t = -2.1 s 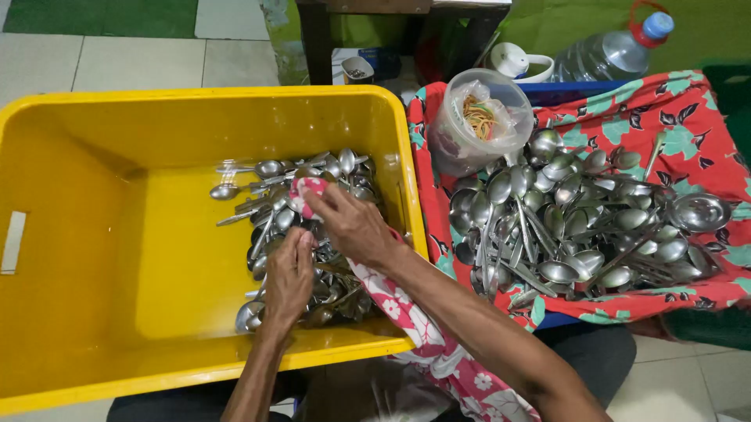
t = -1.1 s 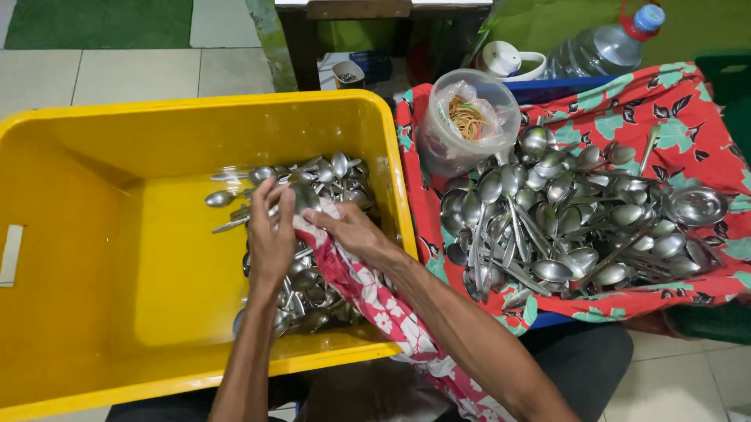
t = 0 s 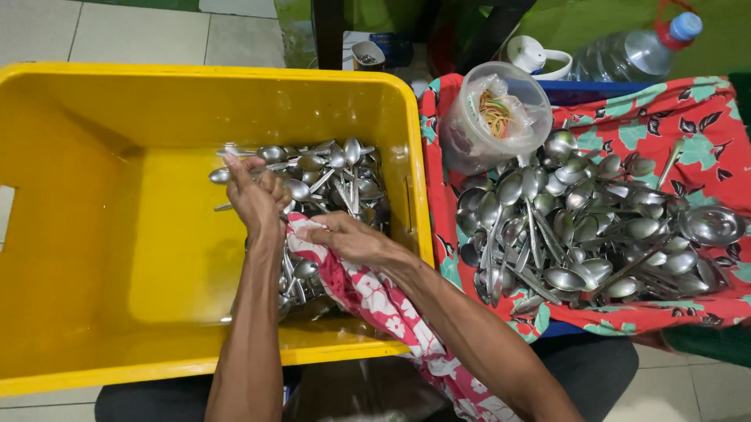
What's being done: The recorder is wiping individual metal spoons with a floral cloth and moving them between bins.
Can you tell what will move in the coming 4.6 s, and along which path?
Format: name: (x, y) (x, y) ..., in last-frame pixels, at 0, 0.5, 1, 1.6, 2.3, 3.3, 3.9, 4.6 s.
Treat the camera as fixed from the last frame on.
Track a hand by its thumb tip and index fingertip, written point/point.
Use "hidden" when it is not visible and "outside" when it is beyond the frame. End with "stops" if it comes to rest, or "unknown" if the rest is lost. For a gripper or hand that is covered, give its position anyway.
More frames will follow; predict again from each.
pink and white floral cloth: (375, 299) (377, 298) (395, 308) (387, 297) (398, 313) (387, 300) (392, 318) (380, 319)
metal spoon: (268, 199) (317, 135) (331, 121) (274, 180) (312, 206) (330, 209) (317, 233) (267, 224)
left hand: (226, 159)/(263, 157) (271, 167)/(313, 155) (351, 255)/(342, 233) (271, 186)/(294, 186) (301, 217)/(325, 221) (327, 236)/(331, 217) (278, 185)/(305, 172) (222, 181)/(246, 186)
right hand: (302, 236)/(309, 252) (336, 195)/(319, 194) (350, 171)/(350, 190) (350, 190)/(345, 202) (333, 198)/(328, 193) (336, 195)/(342, 190) (329, 194)/(319, 183) (289, 257)/(299, 268)

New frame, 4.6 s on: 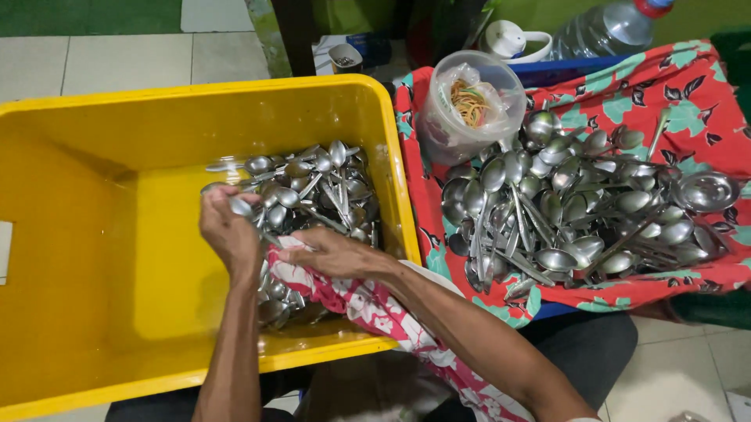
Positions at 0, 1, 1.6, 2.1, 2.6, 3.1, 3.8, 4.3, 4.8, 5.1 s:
pink and white floral cloth: (375, 311) (391, 322) (396, 295) (391, 289) (392, 304) (397, 302) (387, 288) (391, 287) (396, 286) (398, 311)
metal spoon: hidden hidden hidden (257, 207) (300, 211) (304, 210) (307, 212) (310, 204) (322, 200) (300, 190)
left hand: (215, 190)/(240, 193) (338, 200)/(322, 181) (339, 258)/(334, 264) (252, 232)/(248, 222) (295, 225)/(310, 238) (295, 228)/(311, 241) (294, 229)/(307, 244) (296, 231)/(306, 242) (293, 234)/(313, 241) (280, 226)/(301, 233)
right hand: (282, 257)/(293, 267) (333, 170)/(331, 178) (364, 149)/(357, 162) (368, 154)/(356, 160) (310, 203)/(308, 198) (324, 177)/(327, 178) (328, 171)/(320, 166) (346, 161)/(336, 162) (360, 151)/(356, 150) (304, 202)/(291, 189)

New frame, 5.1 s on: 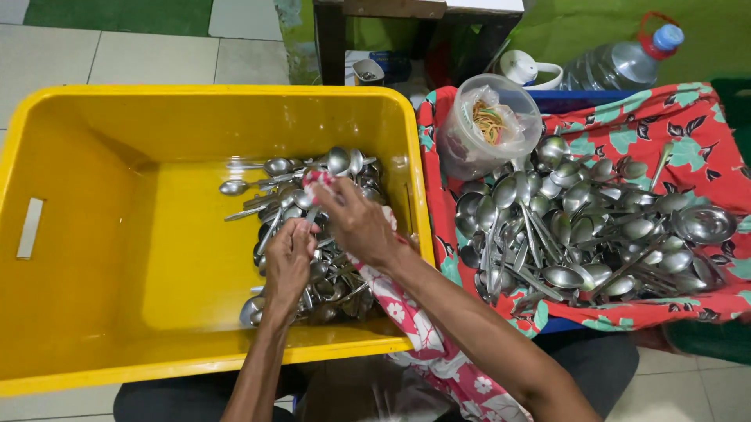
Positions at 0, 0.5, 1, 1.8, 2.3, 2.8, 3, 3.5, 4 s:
pink and white floral cloth: (408, 316) (394, 311) (384, 296) (386, 284) (386, 291) (388, 298) (391, 301) (385, 305) (392, 289)
metal spoon: (322, 193) (306, 190) (327, 178) (342, 172) (348, 176) (337, 193) (326, 199) (301, 187) (325, 192)
left hand: (300, 226)/(319, 235) (293, 229)/(312, 233) (311, 230)/(326, 235) (339, 235)/(359, 233) (341, 222)/(360, 220) (311, 183)/(331, 183) (313, 176)/(334, 168) (306, 186)/(334, 186) (297, 210)/(311, 208)
right hand: (324, 205)/(313, 192) (317, 206)/(313, 200) (353, 187)/(335, 182) (354, 176)/(343, 187) (346, 191)/(337, 209) (332, 186)/(320, 211) (324, 206)/(322, 229) (314, 217)/(313, 241) (349, 192)/(353, 171)

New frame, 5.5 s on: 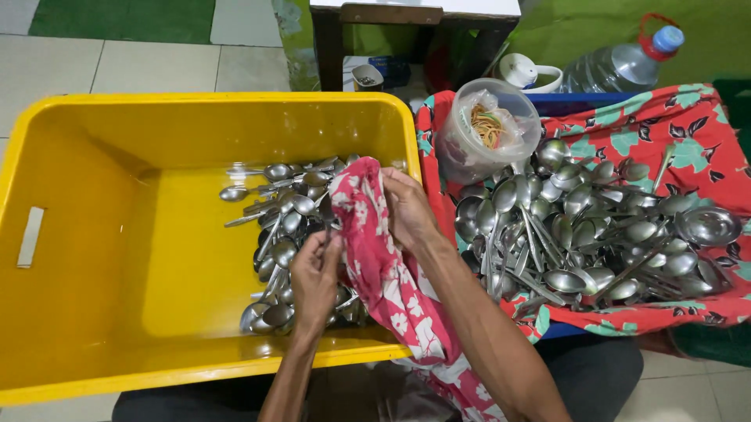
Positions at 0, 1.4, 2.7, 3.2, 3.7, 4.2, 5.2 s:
pink and white floral cloth: (390, 281) (397, 298) (397, 314) (411, 329) (401, 299) (399, 325) (383, 296)
metal spoon: (329, 223) (308, 201) (287, 226) (328, 211) (342, 243) (308, 223) hidden
left hand: (333, 243)/(340, 242) (313, 212)/(325, 213) (232, 175)/(259, 173) (296, 176)/(353, 185) (320, 180)/(335, 169) (279, 183)/(292, 192) (334, 230)/(333, 227)
right hand: (377, 179)/(372, 177) (335, 215)/(338, 206) (326, 255)/(336, 275) (332, 225)/(328, 220) (372, 183)/(368, 175) (315, 243)/(316, 251) (342, 214)/(331, 204)

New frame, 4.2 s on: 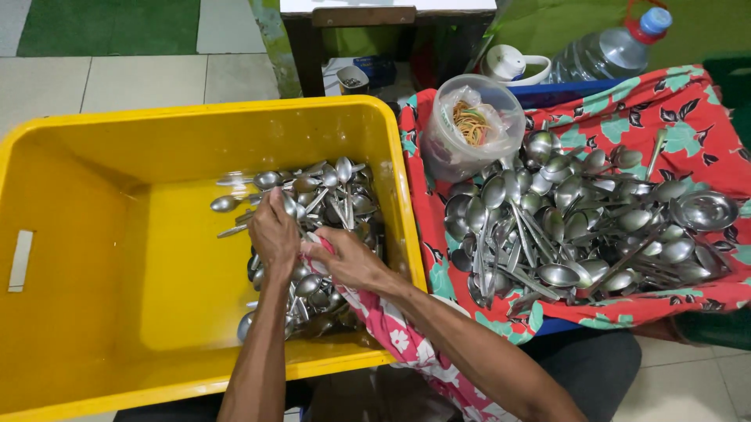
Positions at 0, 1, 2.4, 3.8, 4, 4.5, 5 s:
pink and white floral cloth: (393, 328) (376, 300) (474, 239) (397, 288) (405, 294) (407, 311) (405, 302)
metal spoon: hidden hidden hidden hidden (299, 213) (308, 205) (319, 219)
left hand: (269, 190)/(283, 198) (324, 236)/(324, 232) (516, 349)/(484, 303) (299, 250)/(298, 255) (293, 241)/(302, 246) (297, 237)/(315, 254) (314, 244)/(325, 261)
right hand: (306, 250)/(308, 257) (332, 219)/(321, 210) (415, 146)/(409, 131) (356, 164)/(349, 179) (334, 191)/(338, 185) (325, 207)/(325, 200) (334, 201)/(336, 200)

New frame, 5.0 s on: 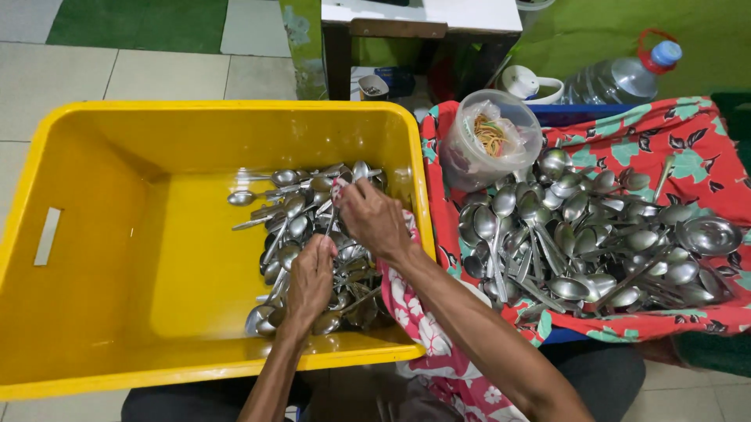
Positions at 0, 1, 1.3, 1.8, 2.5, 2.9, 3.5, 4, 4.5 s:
metal spoon: (331, 220) (331, 221) (323, 221) (318, 220) (326, 232) (327, 225) (314, 218) (323, 207) (313, 192)
left hand: (325, 245)/(334, 262) (305, 245)/(326, 259) (310, 244)/(326, 253) (308, 239)/(328, 251) (320, 254)/(318, 261) (315, 249)/(327, 261) (308, 248)/(318, 262) (321, 252)/(328, 267) (308, 242)/(322, 252)
right hand: (345, 204)/(348, 203) (366, 183)/(364, 177) (351, 195)/(346, 174) (337, 212)/(323, 205) (342, 207)/(331, 202) (336, 202)/(329, 195) (325, 235)/(310, 223) (336, 229)/(319, 220) (358, 200)/(375, 193)

